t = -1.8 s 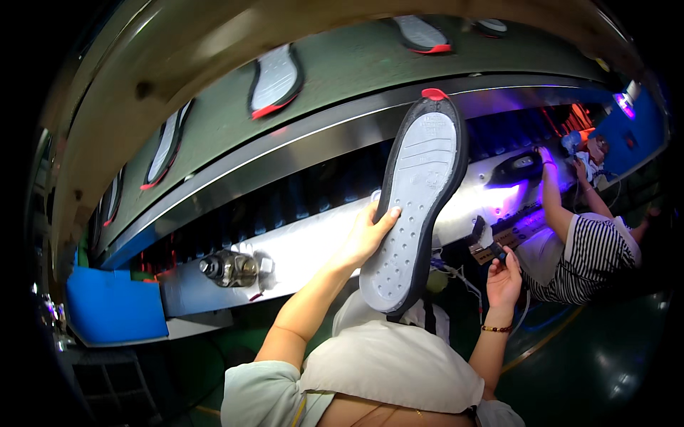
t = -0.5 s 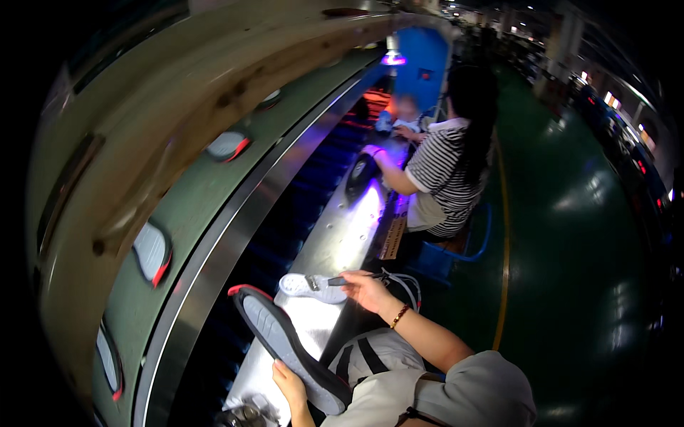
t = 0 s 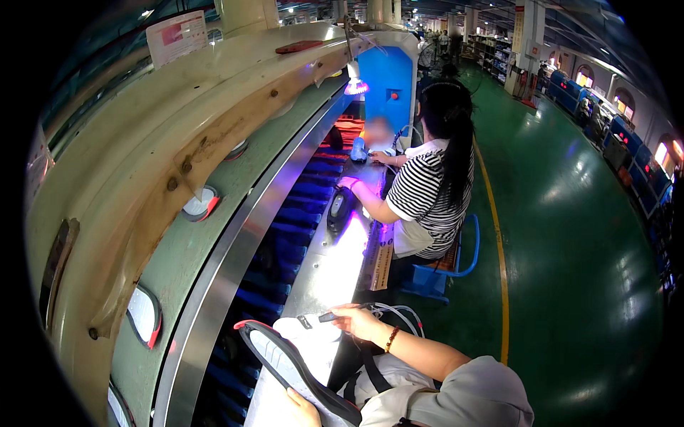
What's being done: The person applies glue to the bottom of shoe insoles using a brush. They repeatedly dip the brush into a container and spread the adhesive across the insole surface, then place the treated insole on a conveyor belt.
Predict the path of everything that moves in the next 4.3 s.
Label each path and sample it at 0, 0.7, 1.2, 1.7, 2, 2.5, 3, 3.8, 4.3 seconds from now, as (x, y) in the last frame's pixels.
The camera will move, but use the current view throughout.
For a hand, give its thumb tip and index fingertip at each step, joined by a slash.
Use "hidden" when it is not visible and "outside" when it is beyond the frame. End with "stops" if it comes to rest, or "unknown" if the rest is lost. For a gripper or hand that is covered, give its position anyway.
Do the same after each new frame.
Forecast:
black-handled glue brush: (326, 317) (320, 316) (324, 313) (324, 312) (315, 316) (296, 334) (262, 326) (272, 368) (269, 365)
grey and black sole with red toe: (294, 371) (288, 366) (284, 369) (275, 382) (271, 387) (256, 389) (281, 358) (273, 367) (270, 362)
left hand: (291, 385)/(288, 383) (292, 383)/(284, 380) (287, 379)/(277, 374) (264, 392)/(274, 368) (249, 409)/(260, 375) (228, 421)/(225, 380) (245, 382)/(259, 347) (255, 394)/(260, 363) (238, 393)/(249, 350)
right hand: (335, 311)/(330, 309) (327, 309)/(322, 308) (332, 307)/(326, 306) (332, 305)/(326, 304) (325, 312)/(317, 309) (303, 330)/(294, 327) (269, 317)/(262, 314) (278, 368)/(270, 364) (277, 361)/(266, 357)

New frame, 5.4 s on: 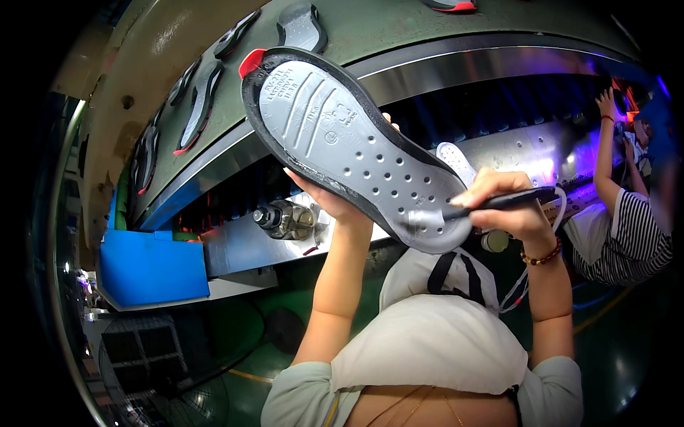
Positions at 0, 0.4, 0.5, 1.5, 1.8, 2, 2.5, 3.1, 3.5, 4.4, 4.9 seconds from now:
black-handled glue brush: (460, 211) (463, 213) (449, 212) (462, 228) (470, 220) (480, 240) (479, 218) (468, 207) (448, 144) (456, 182) (458, 224)
grey and black sole with red toe: (351, 152) (357, 144) (364, 123) (456, 168) (450, 190) (435, 195) (427, 193) (392, 162) (424, 176) (401, 170) (380, 143)
left hand: (284, 170)/(342, 107) (281, 162)/(319, 117) (324, 195)/(370, 148) (405, 181)/(430, 173) (412, 169)/(434, 183) (400, 170)/(424, 176) (370, 165)/(393, 172) (339, 147)/(396, 130) (366, 148)/(419, 133) (341, 154)/(386, 123) (311, 144)/(345, 106)
right hand: (471, 230)/(468, 215) (478, 220)/(475, 206) (465, 221)/(461, 208) (486, 241)/(478, 232) (493, 235)/(485, 228) (498, 242)/(492, 236) (500, 231)/(494, 224) (485, 215)/(484, 200) (459, 149)/(456, 138) (465, 193)/(464, 180) (476, 231)/(474, 222)

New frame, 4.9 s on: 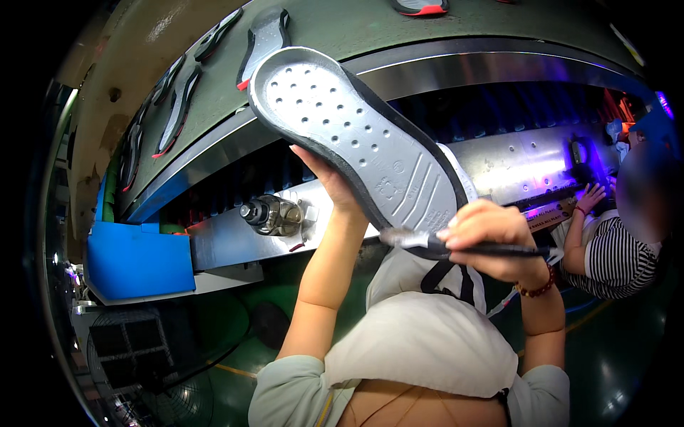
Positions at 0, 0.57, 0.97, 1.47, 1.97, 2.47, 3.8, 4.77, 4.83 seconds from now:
black-handled glue brush: (440, 242) (473, 217) (439, 222) (415, 242) (438, 226) (442, 255) (505, 216) (520, 172) (502, 184)
grey and black sole with red toe: (363, 149) (372, 129) (393, 127) (391, 113) (413, 116) (437, 118) (433, 206) (460, 196) (458, 194)
left hand: (289, 151)/(328, 108) (297, 123)/(352, 87) (345, 189)/(393, 152) (336, 171)/(377, 138) (346, 158)/(382, 135) (357, 138)/(392, 129) (378, 201)/(395, 203) (415, 194)/(436, 197) (412, 191)/(432, 192)
right hand: (460, 251)/(458, 242) (487, 223)/(485, 207) (448, 232)/(447, 220) (433, 252)/(435, 236) (454, 229)/(450, 216) (457, 248)/(453, 235) (508, 234)/(504, 227) (503, 186)/(508, 179) (492, 197)/(499, 188)

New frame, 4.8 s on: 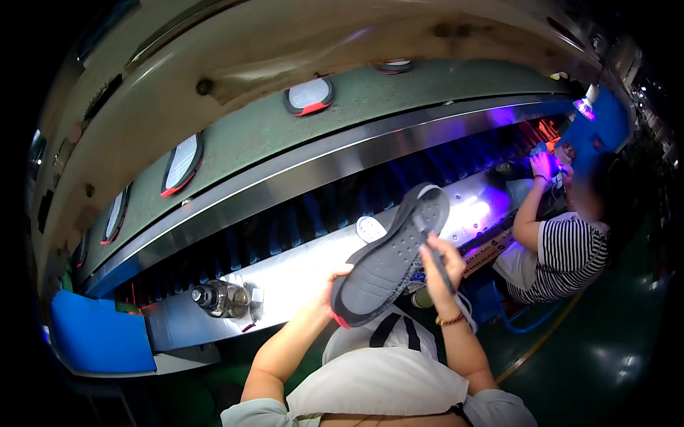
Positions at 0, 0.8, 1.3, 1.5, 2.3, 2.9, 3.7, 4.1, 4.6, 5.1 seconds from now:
black-handled glue brush: (427, 240) (433, 280) (442, 272) (434, 271) (436, 280) (434, 258) (434, 262) (423, 259) stops
grey and black sole with red toe: (389, 258) (316, 105) (290, 85) (259, 85) (285, 106) stops
grey and black sole with red toe: (309, 96) (309, 96) (309, 96) (309, 96) (350, 95) (355, 130) (355, 115) (355, 115) (355, 115) (344, 109)
left hand: (344, 264)/(363, 262) (461, 207)/(471, 212) (329, 106)/(341, 104) (237, 84)/(246, 81) (357, 118)/(349, 115) (354, 163)/(297, 163) (255, 136)/(230, 130) (258, 152)/(239, 146) (321, 181)/(261, 133) (366, 139)/(298, 137)
right hand: (419, 254)/(425, 244) (442, 281)/(439, 277) (449, 275)/(448, 271) (441, 275)/(441, 272) (445, 280)/(445, 276) (446, 260)/(444, 256) (445, 266)/(444, 261) (435, 259)/(433, 255) stops

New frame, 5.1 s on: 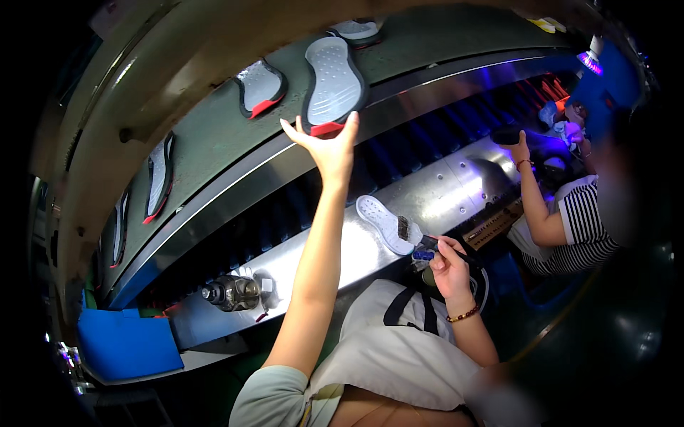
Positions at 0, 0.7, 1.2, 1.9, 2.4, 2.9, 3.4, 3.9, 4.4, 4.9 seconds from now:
black-handled glue brush: (430, 242) (421, 245) (437, 248) (446, 256) (430, 235) (434, 222) (352, 201) (323, 228) (344, 221) (324, 257)
grey and black sole with red toe: (332, 84) (328, 100) (413, 63) (412, 33) stops
grey and black sole with red toe: (356, 32) (356, 32) (356, 32) (352, 46) (337, 114) (314, 221) (342, 248) (342, 248) (336, 254) (334, 245)
left hand: (357, 114)/(285, 120) (331, 141)/(285, 130) (370, 94)/(362, 76) (352, 54)/(341, 53) (316, 178)/(328, 163) (282, 258)/(341, 213) (287, 246)/(339, 221) (301, 242)/(335, 225) (289, 238)/(340, 220) (278, 231)/(331, 211)
right hand: (442, 244)/(441, 238) (433, 245)/(432, 241) (448, 250)/(447, 246) (456, 257)/(455, 252) (440, 236)/(440, 233) (446, 228)/(446, 216) (362, 199)/(360, 189) (321, 231)/(319, 222) (356, 233)/(351, 221) (338, 259)/(332, 248)

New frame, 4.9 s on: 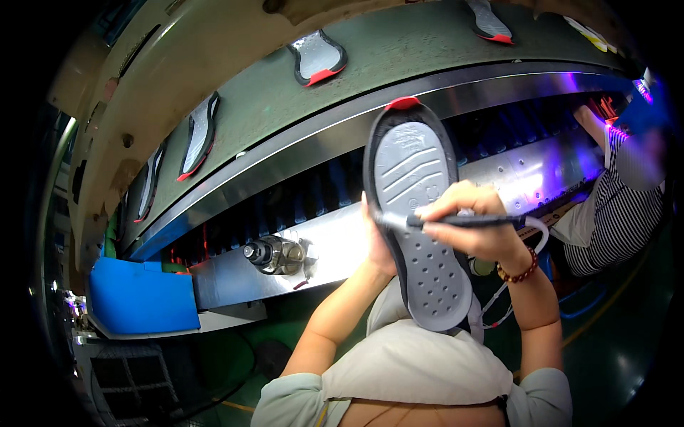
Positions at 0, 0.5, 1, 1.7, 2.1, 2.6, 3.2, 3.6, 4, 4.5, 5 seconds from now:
black-handled glue brush: (421, 221) (439, 215) (450, 246) (425, 260) (445, 270) (447, 255) (459, 255) (468, 258) (484, 262) (428, 198) (428, 201)
grey and black sole with red toe: (419, 213) (396, 181) (367, 169) (371, 145) (426, 154) (438, 209) (418, 222) (410, 216) (383, 196) (410, 209) (401, 201)
left hand: (357, 192)/(415, 179) (333, 177)/(391, 151) (302, 169)/(361, 126) (336, 203)/(379, 169) (371, 188)/(403, 179) (404, 198)/(428, 200) (378, 192)/(403, 203) (358, 188)/(392, 200) (316, 184)/(366, 170) (352, 183)/(402, 164) (333, 189)/(372, 158)
right hand: (436, 225)/(432, 213) (452, 231)/(448, 218) (461, 255)/(458, 242) (439, 268)/(436, 252) (459, 269)/(452, 259) (471, 266)/(465, 257) (478, 266)/(474, 259) (484, 258)/(479, 250) (493, 266)/(493, 255) (438, 211)/(437, 200) (440, 219)/(439, 206)

